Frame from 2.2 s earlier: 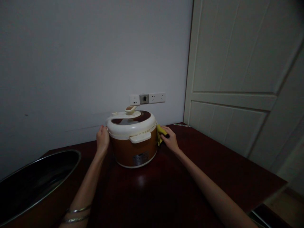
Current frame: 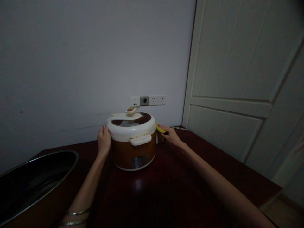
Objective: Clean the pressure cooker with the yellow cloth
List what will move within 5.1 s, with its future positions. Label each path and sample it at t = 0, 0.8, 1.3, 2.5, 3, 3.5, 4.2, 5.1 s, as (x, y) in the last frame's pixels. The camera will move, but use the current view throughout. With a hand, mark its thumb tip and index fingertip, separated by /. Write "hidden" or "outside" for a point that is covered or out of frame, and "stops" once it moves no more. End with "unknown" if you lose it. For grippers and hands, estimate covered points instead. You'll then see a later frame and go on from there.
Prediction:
yellow and gray cloth: (161, 132) (161, 139) (159, 133) (166, 145) (158, 155) (128, 181) (115, 166) (131, 188)
left hand: (106, 128)/(104, 125) (106, 128)/(106, 125) (106, 129)/(105, 125) (106, 128)/(106, 125) (107, 129)/(107, 126) (102, 128)/(106, 129) (88, 124)/(94, 123) (100, 131)/(98, 126)
right hand: (161, 135)/(157, 129) (165, 144)/(157, 138) (162, 136)/(156, 128) (165, 141)/(166, 140) (156, 151)/(156, 151) (131, 180)/(129, 169) (112, 176)/(108, 170) (145, 199)/(125, 188)

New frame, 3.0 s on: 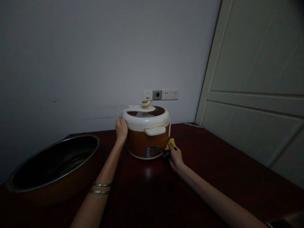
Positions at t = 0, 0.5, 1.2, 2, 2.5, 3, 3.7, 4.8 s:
yellow and gray cloth: (170, 147) (142, 165) (129, 152) (144, 173) (142, 174) (131, 168) (92, 122) (107, 129)
left hand: (123, 118)/(122, 116) (118, 117)/(122, 119) (108, 113)/(112, 112) (117, 120)/(114, 116) (113, 119)/(111, 111) (136, 168)/(144, 136) (98, 120)/(99, 116) (112, 124)/(117, 125)
right hand: (168, 143)/(167, 143) (145, 165)/(143, 156) (126, 161)/(123, 155) (157, 184)/(139, 172) (150, 184)/(140, 168) (143, 168)/(134, 159) (130, 169)/(127, 171) unknown

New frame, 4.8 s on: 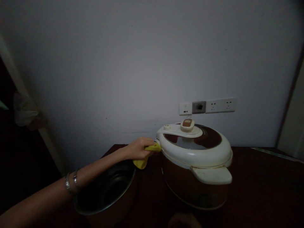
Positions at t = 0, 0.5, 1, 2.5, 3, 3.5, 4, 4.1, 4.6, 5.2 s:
yellow and gray cloth: (145, 155) (150, 150) (152, 166) (149, 146) (152, 149) (151, 166) (153, 150) (153, 152) (152, 199) outside
left hand: (149, 149)/(154, 151) (155, 149)/(159, 143) (156, 162)/(158, 156) (148, 142)/(147, 141) (156, 145)/(158, 143) (156, 158)/(157, 155) (157, 148)/(159, 143) (157, 150)/(159, 145) (163, 191)/(165, 181) outside

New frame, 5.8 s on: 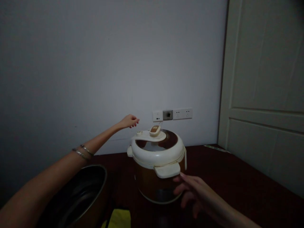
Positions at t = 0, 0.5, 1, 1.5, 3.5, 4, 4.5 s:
brown and white pressure cooker: (158, 164) (156, 158) (156, 159) (156, 157) (165, 159) stops
left hand: (140, 121)/(138, 125) (155, 130)/(154, 135) (155, 132)/(153, 134) unknown
right hand: (177, 174)/(174, 181) (168, 163)/(163, 173) (169, 162)/(163, 175) (168, 162)/(163, 176) unknown

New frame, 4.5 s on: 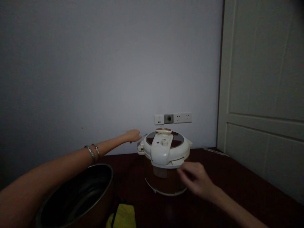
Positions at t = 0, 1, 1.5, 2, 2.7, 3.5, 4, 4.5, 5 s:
yellow and gray cloth: (123, 217) (179, 195) (199, 149) (189, 140) (189, 143) (189, 139) (185, 130) (198, 132) (188, 138)
left hand: (145, 135)/(141, 137) (132, 146)/(133, 143) unknown
right hand: (176, 173)/(180, 181) (187, 204)/(183, 187) (208, 147)/(202, 146) (185, 136)/(184, 136) (187, 139)/(186, 139) (188, 139)/(187, 139) (185, 134)/(185, 136) (197, 138)/(196, 137) (191, 145)/(186, 138)

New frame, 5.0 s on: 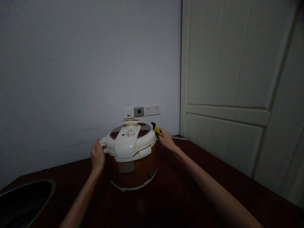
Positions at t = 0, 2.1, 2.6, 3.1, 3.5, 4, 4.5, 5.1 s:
yellow and gray cloth: (157, 130) hidden hidden (159, 157) (159, 149) (141, 170) (141, 193) (139, 205)
left hand: (97, 143)/(101, 139) (98, 142)/(104, 140) (98, 143)/(103, 140) (98, 143)/(104, 140) (98, 143)/(104, 140) (99, 142)/(105, 141) (93, 140)/(90, 134) (116, 192)/(121, 186)

